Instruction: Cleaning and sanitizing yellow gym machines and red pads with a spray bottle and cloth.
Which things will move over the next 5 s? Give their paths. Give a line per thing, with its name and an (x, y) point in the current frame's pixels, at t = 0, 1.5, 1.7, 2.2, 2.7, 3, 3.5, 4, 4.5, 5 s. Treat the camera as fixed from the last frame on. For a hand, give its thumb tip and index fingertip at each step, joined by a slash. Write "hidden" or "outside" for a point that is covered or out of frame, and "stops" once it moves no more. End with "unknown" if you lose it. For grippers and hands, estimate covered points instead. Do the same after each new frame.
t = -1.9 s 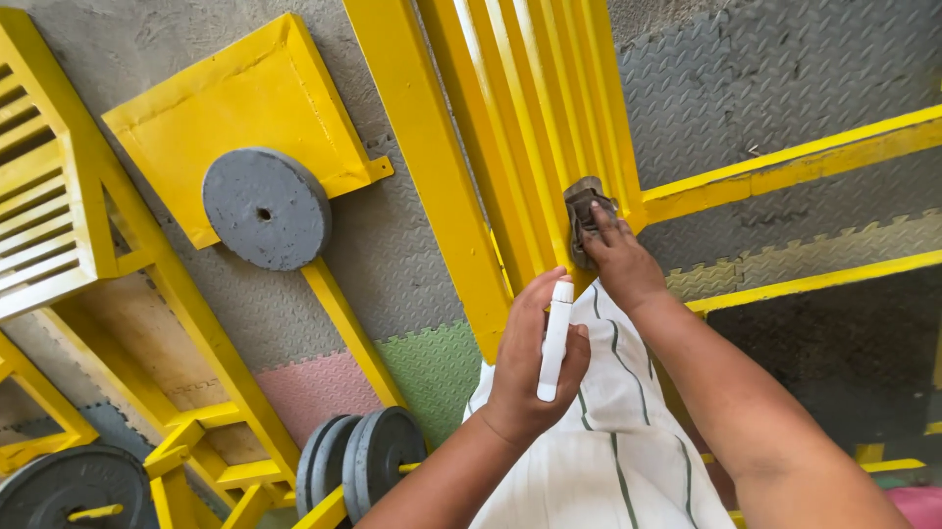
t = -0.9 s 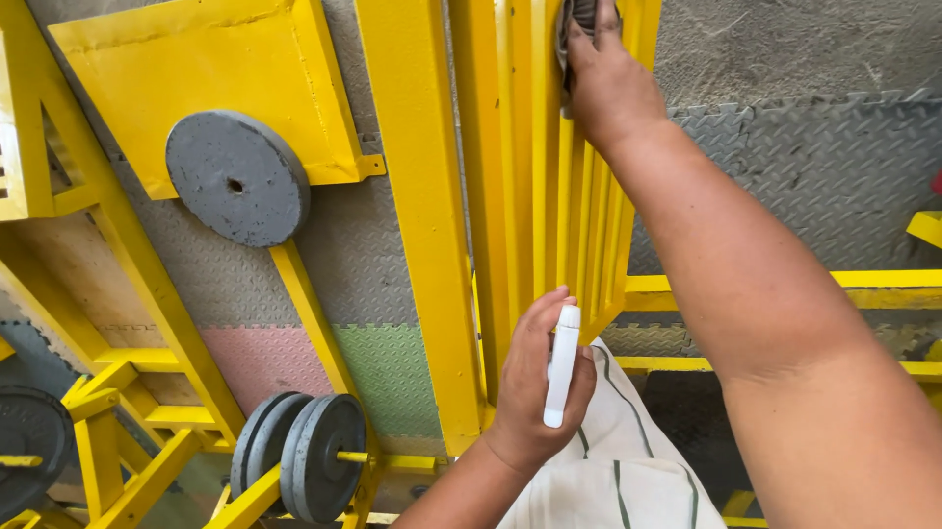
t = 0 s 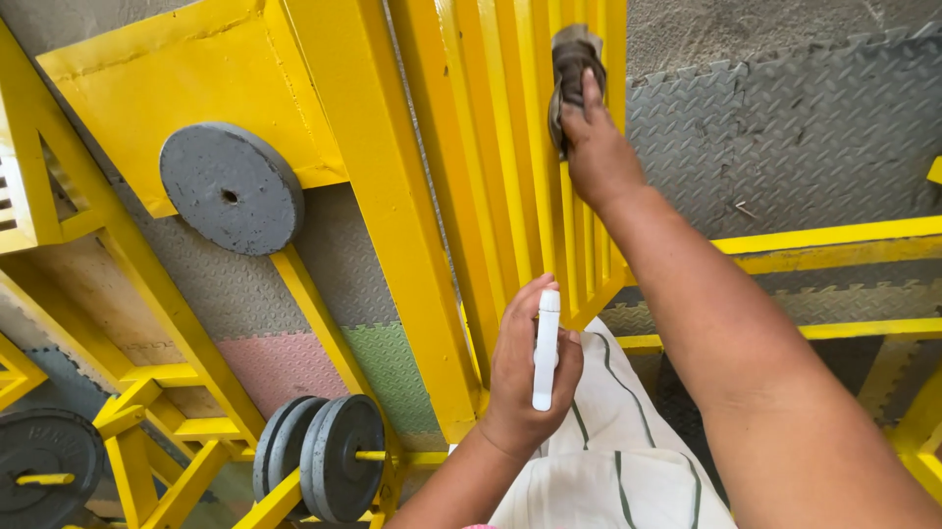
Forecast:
spray bottle with white trigger head: (545, 354) (539, 500) (560, 467) (594, 400) (613, 329) (615, 271) (602, 259) (615, 301) (614, 383) (653, 407)
grey-brown cleaning cloth: (574, 81) (634, 315) (630, 284) (596, 252) (596, 170) (588, 38) (601, 16) (610, 98) (610, 258) (636, 277)
left hand: (569, 335)/(551, 286) (561, 491)/(553, 455) (580, 459)/(567, 421) (614, 390)/(593, 353) (630, 321)/(606, 276) (632, 258)/(602, 212) (619, 247)/(594, 207) (631, 290)/(611, 249) (630, 374)/(626, 335) (666, 405)/(671, 368)
right hand: (577, 135)/(561, 111) (643, 323)/(646, 299) (638, 306)/(631, 287) (591, 296)/(589, 259) (605, 208)/(587, 189) (604, 75)/(567, 44) outside (617, 149)/(603, 130) (613, 294)/(605, 281) (629, 317)/(621, 282)

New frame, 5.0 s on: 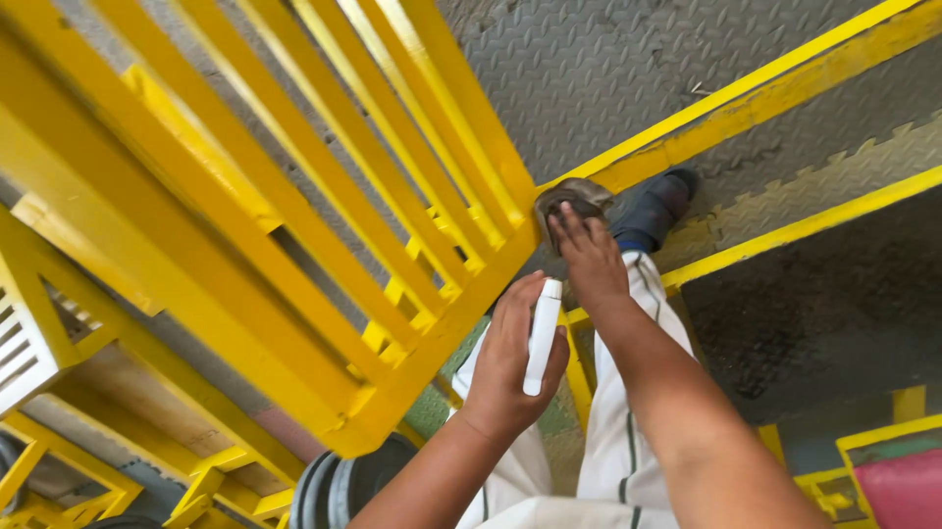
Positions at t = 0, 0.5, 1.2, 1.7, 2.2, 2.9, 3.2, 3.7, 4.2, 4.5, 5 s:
spray bottle with white trigger head: (540, 341) (622, 273) (623, 254) (601, 248) (696, 220) (855, 179) (902, 163) (879, 149) (908, 109) outside outside
grey-brown cleaning cloth: (568, 207) (796, 78) (792, 120) (613, 176) (860, 55) outside outside (887, 124) (751, 100) outside (816, 82)
left hand: (562, 334)/(544, 284) (638, 272)/(627, 226) (631, 261)/(622, 231) (611, 253)/(607, 215) (704, 226)/(705, 173) (860, 199)/(870, 134) (903, 183)/(906, 137) (885, 167)/(883, 112) (901, 126)/(933, 66) (939, 114)/outside outside
right hand: (581, 256)/(552, 218) (764, 146)/(771, 87) (781, 168)/(782, 117) (601, 223)/(590, 198) (841, 98)/(846, 44) outside outside/(941, 137) (895, 172)/(890, 119) (736, 159)/(738, 126) outside (791, 119)/(795, 91)

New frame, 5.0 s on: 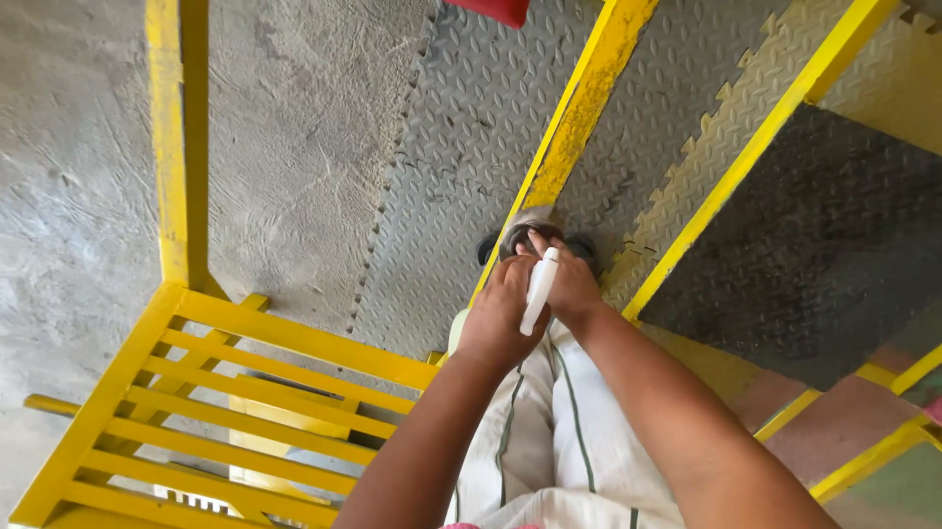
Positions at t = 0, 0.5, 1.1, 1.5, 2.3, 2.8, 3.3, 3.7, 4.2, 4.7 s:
spray bottle with white trigger head: (537, 295) (578, 262) (619, 157) (610, 125) (670, 74) (688, 101) (730, 101) (740, 92) (723, 41) outside
grey-brown cleaning cloth: (530, 232) (595, 211) (615, 105) (616, 43) outside (619, 73) (692, 66) (733, 51) outside outside
left hand: (544, 306)/(534, 257) (589, 283)/(578, 229) (633, 169)/(609, 113) (628, 134)/(602, 83) (683, 89)/(658, 16) (701, 112)/(672, 47) (744, 135)/(709, 31) (742, 127)/(728, 14) (733, 70)/outside outside
right hand: (528, 270)/(523, 244) (613, 248)/(595, 210) (613, 173)/(600, 138) (618, 56)/(608, 56) (693, 3)/outside (608, 130)/(596, 91) (723, 80)/(695, 78) (802, 20)/(737, 25) outside (654, 42)/(632, 16)

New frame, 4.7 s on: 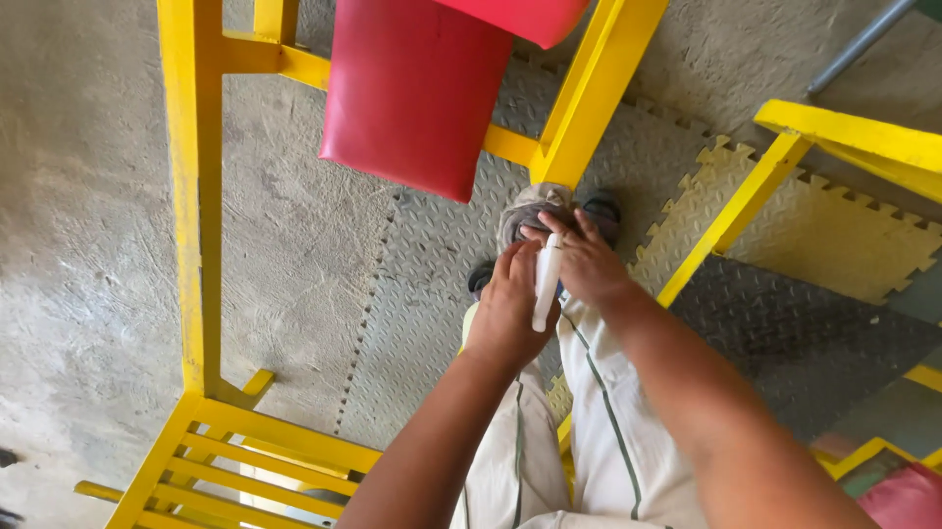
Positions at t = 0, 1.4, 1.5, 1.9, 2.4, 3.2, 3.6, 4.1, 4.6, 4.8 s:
spray bottle with white trigger head: (545, 287) (591, 209) (591, 212) (569, 216) (558, 246) outside outside outside hidden hidden
grey-brown cleaning cloth: (536, 217) (611, 188) (561, 190) (621, 44) (566, 167) (580, 432) outside outside hidden hidden
left hand: (555, 304)/(534, 244) (599, 217)/(582, 183) (598, 227)/(579, 182) (579, 231)/(560, 183) (570, 260)/(550, 207) outside outside unknown
right hand: (547, 268)/(532, 243) (596, 243)/(587, 213) (568, 247)/(562, 214) (656, 76)/(606, 48) (561, 211)/(544, 178) (615, 470)/(571, 403) outside unknown

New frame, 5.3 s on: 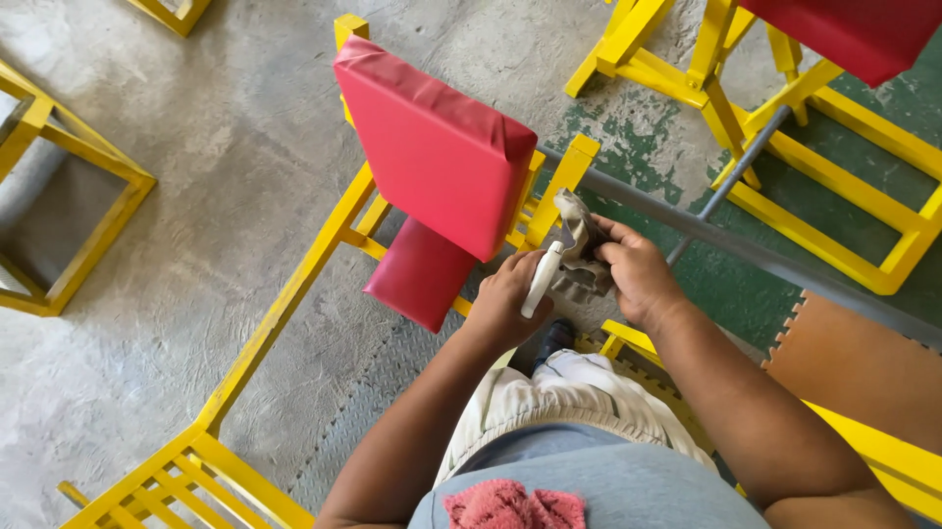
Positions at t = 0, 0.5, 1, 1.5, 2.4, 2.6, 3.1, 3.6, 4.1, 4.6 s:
spray bottle with white trigger head: (539, 284) (508, 303) (539, 263) (591, 186) (579, 195) (572, 205) (575, 211) (547, 242) (545, 267) (559, 248)
grey-brown cleaning cloth: (580, 247) (547, 273) (580, 238) (664, 140) (578, 152) (573, 162) (585, 146) (574, 159) (543, 217) (570, 166)
left hand: (550, 305)/(548, 253) (527, 323)/(518, 274) (552, 284)/(554, 247) (599, 199)/(589, 186) (592, 203)/(572, 191) (585, 211)/(567, 201) (589, 221)/(569, 213) (560, 248)/(538, 238) (559, 271)/(533, 258) (572, 254)/(545, 241)
right hand: (600, 244)/(582, 216) (567, 272)/(553, 243) (596, 233)/(581, 209) (680, 134)/(662, 114) (593, 169)/(579, 150) (580, 165)/(568, 145) (607, 151)/(589, 139) (594, 194)/(565, 182) (561, 243)/(539, 241) (592, 191)/(572, 187)

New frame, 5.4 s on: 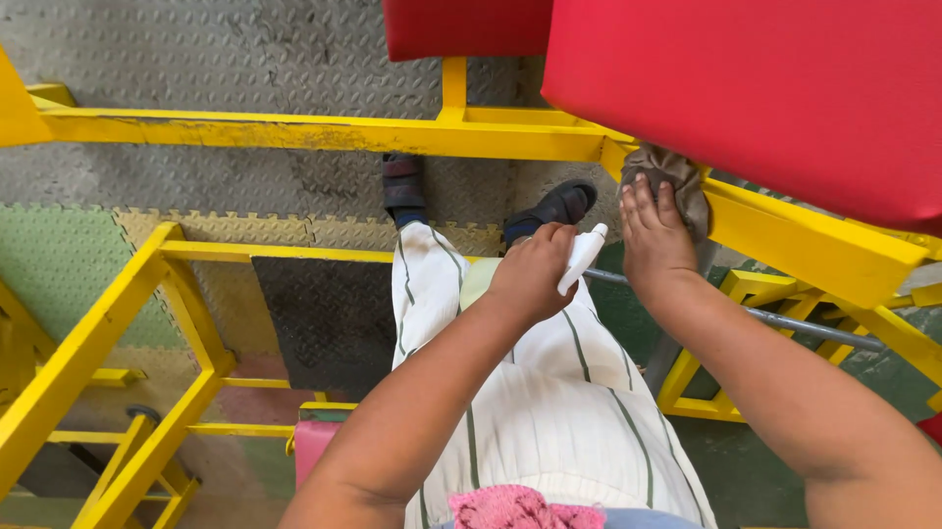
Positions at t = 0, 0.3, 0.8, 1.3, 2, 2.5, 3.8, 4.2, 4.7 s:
spray bottle with white trigger head: (577, 262) (550, 255) (574, 277) (679, 330) (745, 361) (782, 379) outside outside outside
grey-brown cleaning cloth: (667, 184) (634, 165) (642, 165) (801, 223) (927, 272) (758, 269) outside outside outside
left hand: (570, 280)/(573, 231) (545, 269)/(546, 222) (567, 297)/(573, 243) (666, 355)/(693, 292) (735, 387)/(782, 327) (766, 405)/(827, 350) outside outside outside
right hand: (629, 238)/(622, 197) (602, 211)/(609, 176) (618, 237)/(629, 210) (781, 254)/(782, 204) (925, 300)/(934, 258) (809, 252)/(794, 223) outside outside outside

